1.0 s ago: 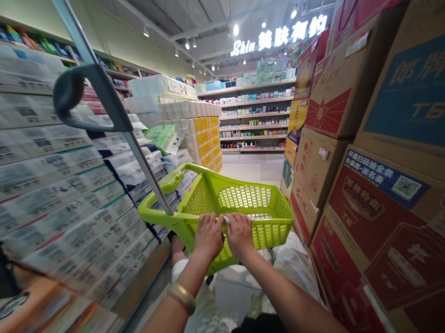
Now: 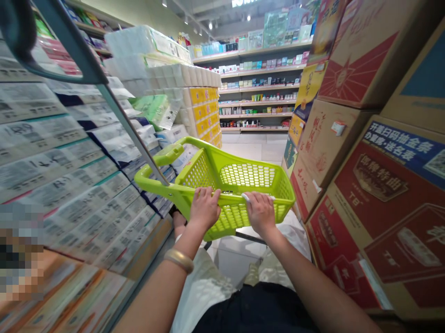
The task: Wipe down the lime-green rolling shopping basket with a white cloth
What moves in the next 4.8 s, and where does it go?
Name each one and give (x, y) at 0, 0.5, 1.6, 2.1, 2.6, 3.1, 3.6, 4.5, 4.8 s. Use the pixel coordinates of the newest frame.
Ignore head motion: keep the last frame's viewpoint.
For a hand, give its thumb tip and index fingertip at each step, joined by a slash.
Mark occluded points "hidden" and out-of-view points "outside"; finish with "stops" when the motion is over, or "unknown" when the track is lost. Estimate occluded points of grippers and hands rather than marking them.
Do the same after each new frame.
white cloth: (253, 197) (231, 197) (257, 200) (258, 199) (250, 199) (261, 200) (258, 209) (237, 212) (241, 226)
left hand: (216, 206)/(219, 193) (217, 206)/(219, 196) (219, 208)/(220, 197) (218, 208)/(220, 197) (219, 208)/(220, 197) (215, 206)/(219, 195) (214, 195)/(211, 192) (220, 196)/(222, 200) (214, 197)/(217, 201)
right hand: (247, 201)/(244, 195) (229, 201)/(225, 194) (248, 204)/(245, 197) (252, 204)/(248, 197) (244, 204)/(241, 197) (258, 203)/(253, 197) (259, 219)/(257, 205) (239, 218)/(237, 213) (243, 232)/(239, 221)

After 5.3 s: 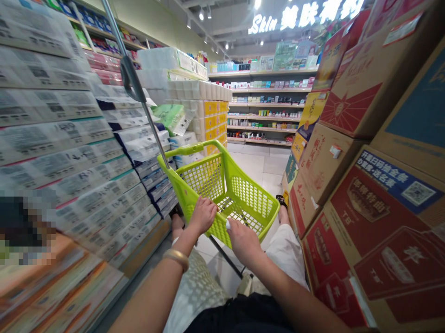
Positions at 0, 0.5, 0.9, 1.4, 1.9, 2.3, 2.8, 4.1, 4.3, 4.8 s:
white cloth: (229, 225) (224, 218) (236, 232) (236, 234) (225, 224) (225, 225) (232, 236) (230, 238) (232, 240) (224, 230)
right hand: (230, 231)/(229, 221) (229, 226)/(223, 217) (240, 238)/(234, 226) (238, 240)/(234, 227) (231, 232)/(226, 220) (231, 233)/(225, 223) (237, 243)/(232, 229) (236, 245)/(229, 229) (240, 248)/(231, 231) (231, 239)/(224, 224)

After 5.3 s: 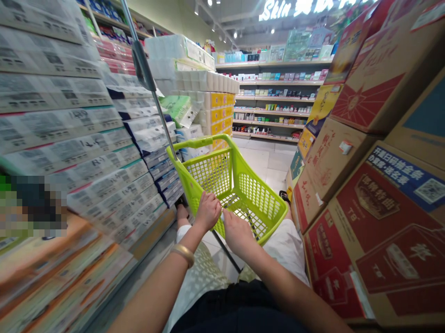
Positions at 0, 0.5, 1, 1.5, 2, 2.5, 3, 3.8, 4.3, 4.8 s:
white cloth: (223, 216) (238, 233) (242, 230) (243, 236) (254, 218) (257, 219) (244, 233) (258, 220) (246, 228) (238, 235)
left hand: (219, 202)/(221, 209) (217, 197)/(220, 201) (238, 220)/(243, 222) (235, 224)/(236, 232) (229, 227)/(231, 234) (230, 227)/(232, 234) (232, 226)/(233, 233) (228, 228)/(229, 236) (230, 227)/(231, 235) (233, 226)/(233, 233)
right hand: (230, 224)/(224, 211) (240, 238)/(234, 221) (245, 237)/(237, 230) (247, 238)/(241, 229) (256, 221)/(251, 221) (258, 220)/(255, 222) (245, 234)/(241, 232) (258, 220)/(257, 224) (248, 229)/(248, 233) (241, 236)/(239, 238)

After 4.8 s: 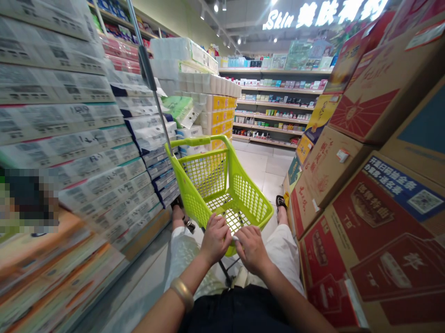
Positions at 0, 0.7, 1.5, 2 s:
white cloth: (235, 239) (237, 237) (255, 222) (238, 237)
right hand: (238, 240)/(235, 241) (240, 235)/(239, 238) (255, 222)/(254, 227) (239, 237)/(237, 239)

